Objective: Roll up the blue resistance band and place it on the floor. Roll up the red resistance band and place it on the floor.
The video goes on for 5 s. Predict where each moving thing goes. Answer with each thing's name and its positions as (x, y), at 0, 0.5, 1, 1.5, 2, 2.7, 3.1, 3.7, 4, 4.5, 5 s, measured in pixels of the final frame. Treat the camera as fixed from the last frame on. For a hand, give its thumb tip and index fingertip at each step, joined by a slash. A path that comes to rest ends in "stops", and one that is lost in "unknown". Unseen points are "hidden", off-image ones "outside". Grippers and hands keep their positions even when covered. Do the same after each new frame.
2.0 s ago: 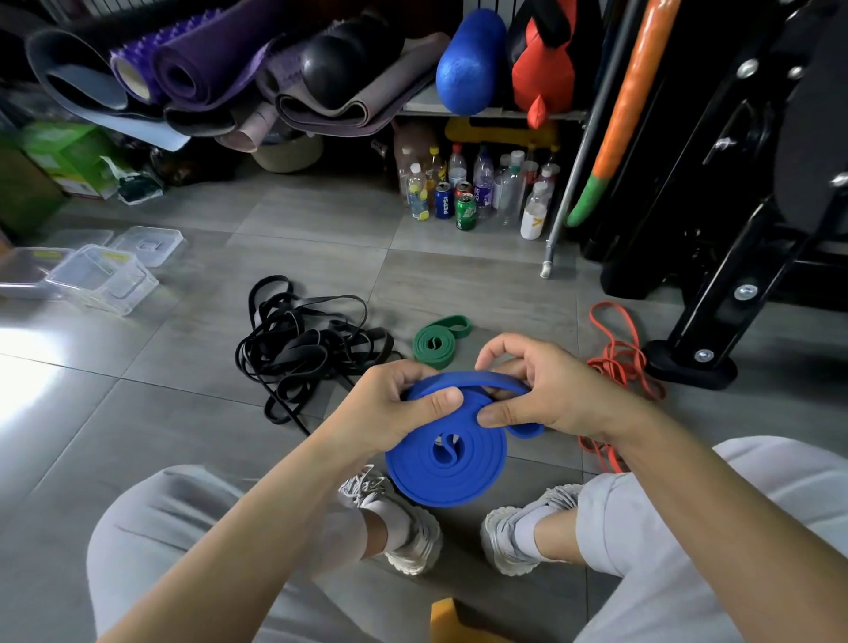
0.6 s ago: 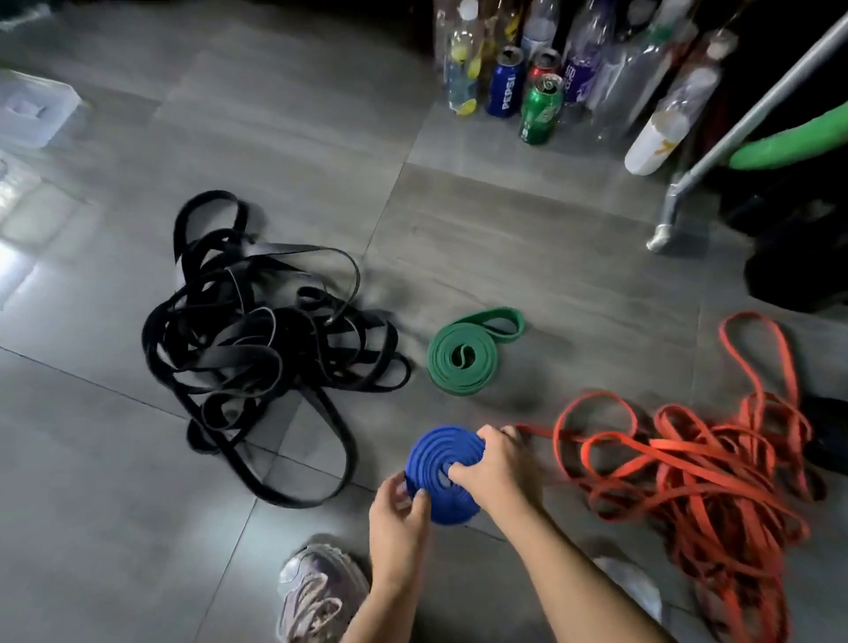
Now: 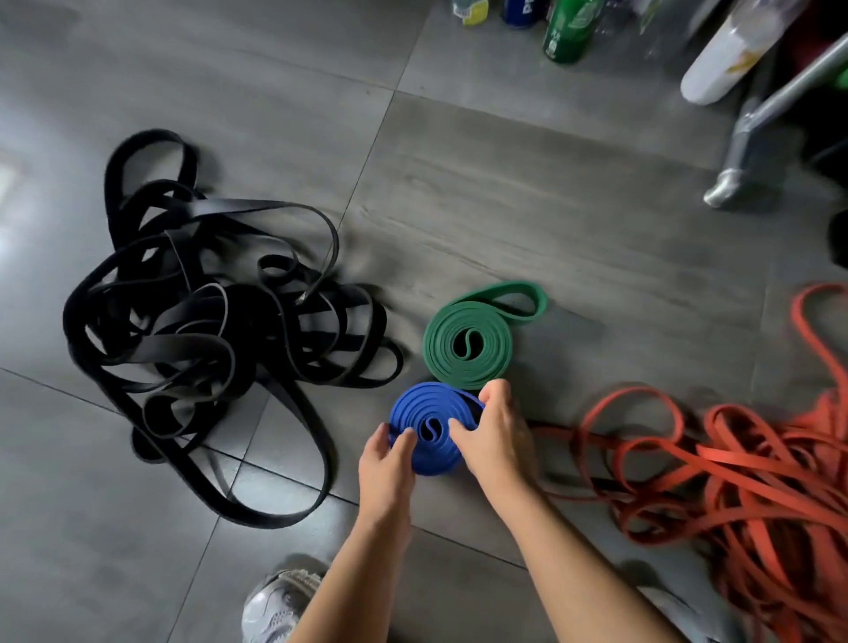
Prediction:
wide red resistance band: (749, 484) (749, 484) (773, 508) (788, 532) outside hidden hidden hidden hidden hidden hidden
tangled thin red resistance bands: (782, 497) (782, 497) (782, 497) (782, 497) outside hidden hidden hidden hidden hidden hidden
left hand: (413, 436)/(419, 437) (455, 432)/(413, 401) (510, 495)/(476, 445) (557, 558)/(524, 505) outside unknown
right hand: (453, 416)/(483, 399) (582, 474)/(597, 457) (727, 498)/(711, 452) (764, 524)/(768, 532) unknown

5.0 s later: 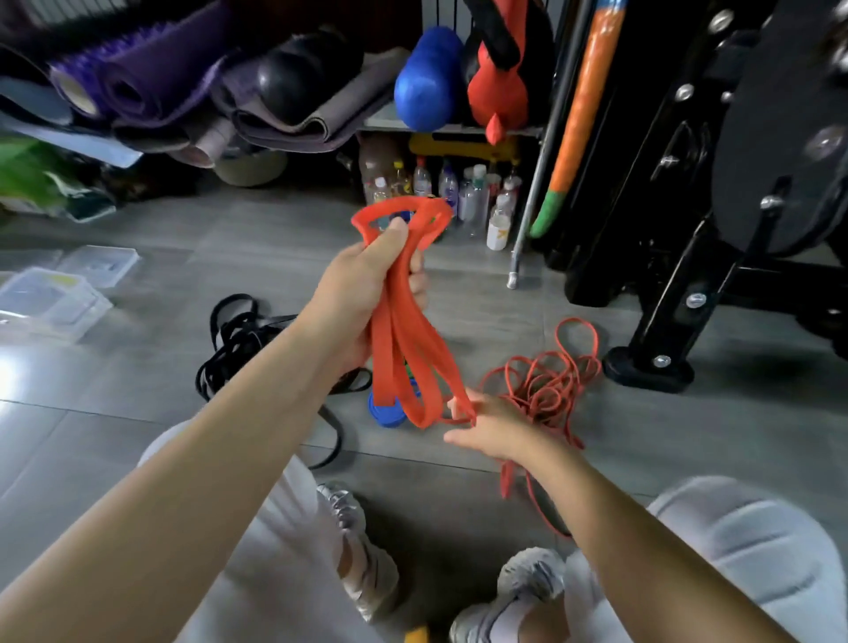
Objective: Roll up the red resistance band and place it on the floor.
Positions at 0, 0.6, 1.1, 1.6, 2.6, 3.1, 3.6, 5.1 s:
wide red resistance band: (404, 312) (445, 335) (493, 311) (444, 372) (469, 426) (407, 472) (465, 405) (473, 435)
tangled thin red resistance bands: (543, 391) (535, 403) (579, 424) (578, 402) (594, 406) (566, 399) (564, 469) (564, 469)
left hand: (405, 216)/(417, 264) (452, 284)/(429, 329) (525, 277)/(512, 291) (464, 366)/(464, 368) (486, 401)/(482, 408) (432, 430)/(429, 441) (445, 329)/(452, 340) (481, 369)/(493, 350)
right hand: (445, 437)/(449, 407) (571, 275)/(572, 286) (516, 334)/(525, 311) (521, 302)/(518, 301) (477, 344)/(475, 350) (594, 274)/(591, 272) (503, 363)/(506, 341) (470, 394)/(467, 377)

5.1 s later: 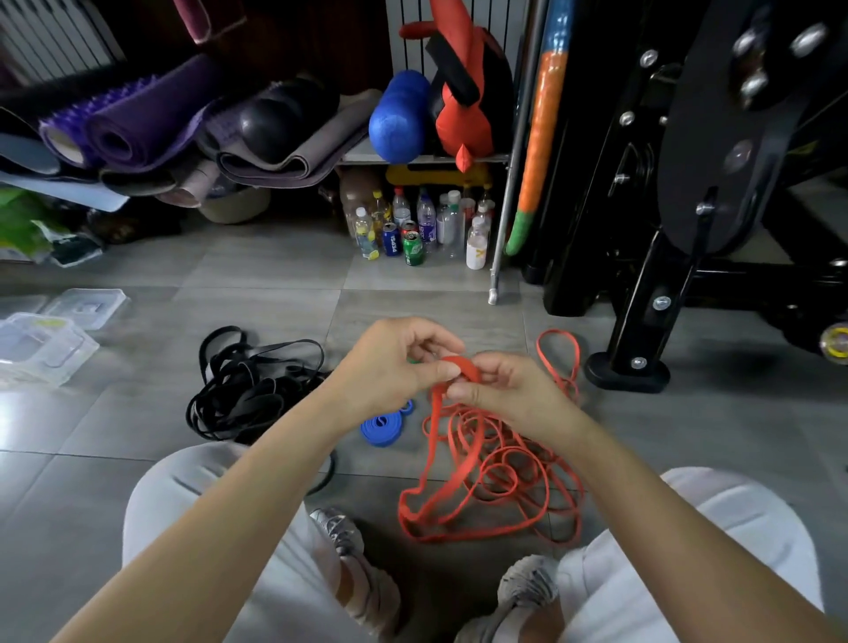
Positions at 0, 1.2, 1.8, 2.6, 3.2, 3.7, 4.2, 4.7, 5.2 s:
wide red resistance band: (453, 431) (476, 474) (474, 450) (471, 448) (472, 468) (478, 441) (481, 444) (473, 452) (469, 430)
left hand: (456, 370)/(465, 351) (484, 470)/(472, 452) (465, 457)/(476, 440) (484, 458)/(485, 433) (477, 475)/(486, 458) (465, 441)/(474, 428) (479, 452)/(485, 402) (482, 463)/(480, 414) (464, 430)/(453, 397)
right hand: (450, 395)/(445, 379) (473, 481)/(473, 459) (470, 475)/(468, 440) (475, 474)/(472, 454) (466, 484)/(474, 475) (486, 457)/(478, 432) (498, 468)/(483, 433) (483, 467)/(469, 444) (479, 450)/(481, 428)

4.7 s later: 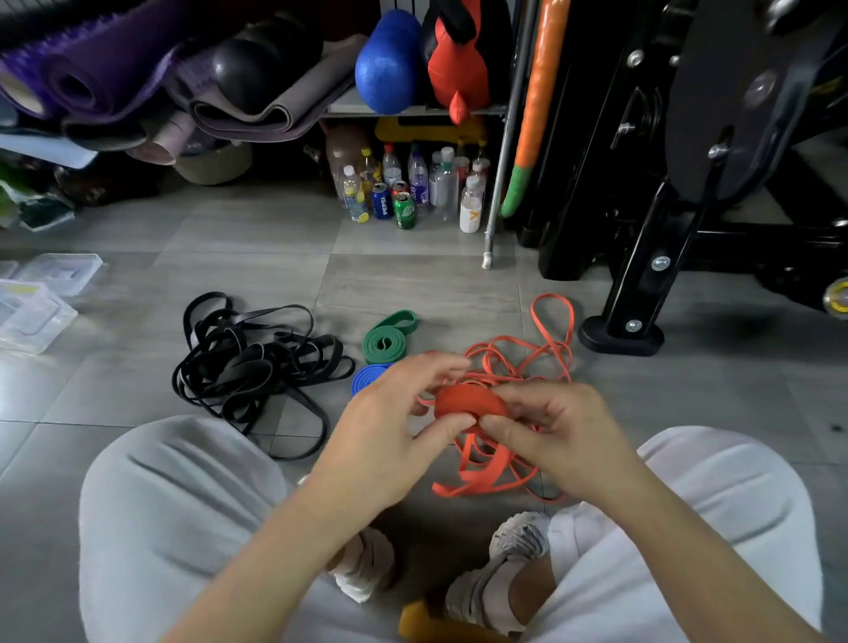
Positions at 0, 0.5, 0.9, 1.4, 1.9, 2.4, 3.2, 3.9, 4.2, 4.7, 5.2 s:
wide red resistance band: (469, 404) (465, 380) (473, 421) (474, 395) (481, 401) (485, 414) (497, 431) (467, 426) (471, 411) (457, 372) (460, 382)
left hand: (478, 414)/(476, 364) (459, 381)/(447, 346) (463, 427)/(487, 388) (469, 406)/(460, 367) (472, 401)/(490, 366) (482, 421)/(497, 384) (485, 434)/(517, 397) (476, 432)/(494, 370) (467, 411)/(496, 357) (462, 382)/(464, 324) (464, 379)/(477, 360)
right hand: (479, 420)/(464, 395) (475, 401)/(477, 379) (471, 432)/(465, 415) (485, 414)/(477, 397) (495, 419)/(489, 393) (492, 429)/(490, 421) (490, 443)/(491, 432) (481, 434)/(476, 421) (483, 422)/(483, 399) (474, 394)/(471, 383) (475, 393)/(471, 376)

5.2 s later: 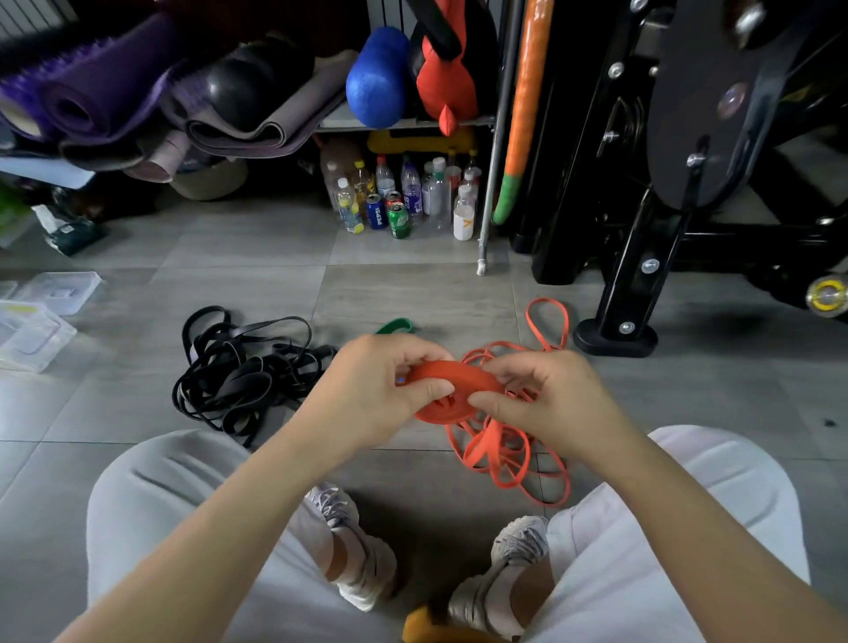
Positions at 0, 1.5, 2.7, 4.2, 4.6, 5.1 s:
wide red resistance band: (452, 391) (454, 390) (459, 373) (444, 366) (460, 393) (463, 368)
left hand: (455, 387)/(466, 369) (454, 370)/(471, 353) (458, 375)/(467, 341) (437, 358)/(430, 309) (458, 396)/(480, 324) (448, 360)/(481, 310)
right hand: (466, 401)/(462, 385) (467, 420)/(463, 394) (488, 398)/(481, 379) (465, 387)/(466, 370) (478, 398)/(471, 377) (484, 388)/(473, 369)

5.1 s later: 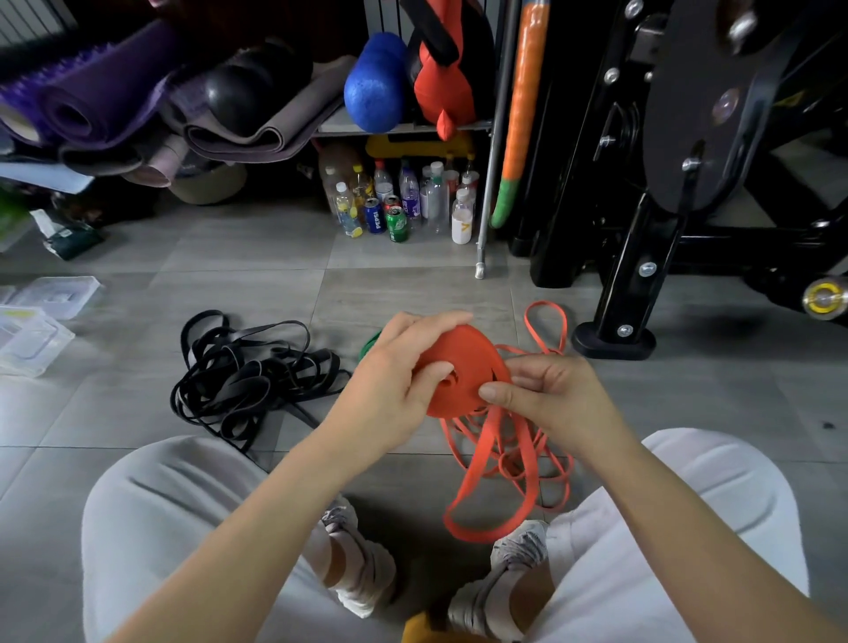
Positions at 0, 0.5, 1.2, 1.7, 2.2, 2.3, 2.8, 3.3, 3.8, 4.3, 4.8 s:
wide red resistance band: (460, 373) (466, 390) (457, 365) (461, 360) (479, 394) (474, 385) (447, 354) (453, 401) (442, 364) (409, 354) (418, 363)
left hand: (445, 365)/(478, 315) (467, 397)/(471, 314) (452, 360)/(456, 297) (460, 352)/(445, 296) (470, 384)/(505, 333) (462, 375)/(490, 325) (437, 343)/(421, 296) (470, 370)/(467, 362) (426, 324)/(438, 319) (383, 320)/(396, 314) (396, 329)/(408, 322)
right hand: (481, 393)/(470, 374) (477, 393)/(469, 374) (485, 390)/(478, 369) (492, 367)/(487, 353) (488, 383)/(484, 367) (492, 382)/(487, 363) (482, 364)/(477, 353) (456, 396)/(460, 382) (491, 381)/(480, 369) (566, 403)/(550, 399) (574, 380)/(585, 417)

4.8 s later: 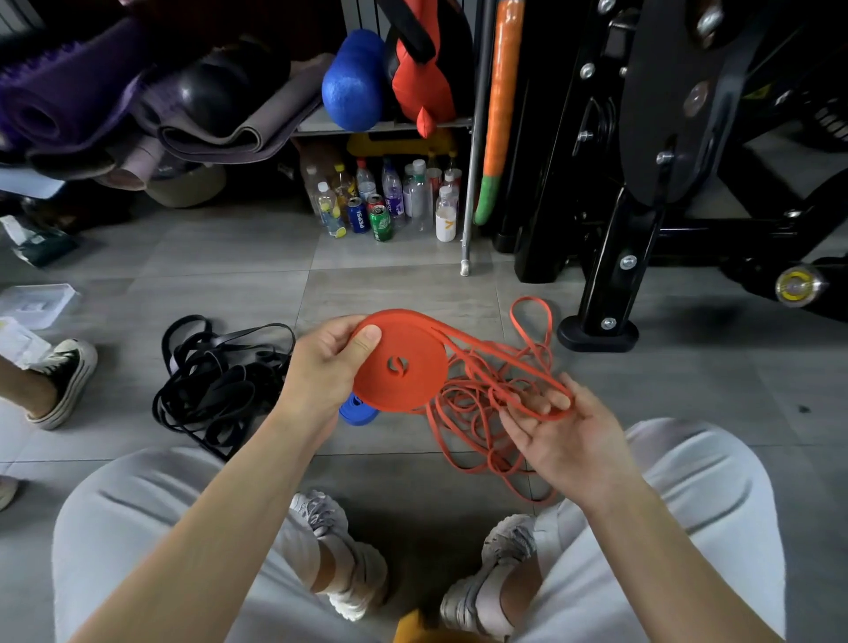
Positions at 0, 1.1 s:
wide red resistance band: (399, 362) (432, 388)
left hand: (376, 329)/(388, 321) (429, 361)/(441, 351)
right hand: (555, 374)/(566, 410) (459, 396)/(460, 384)

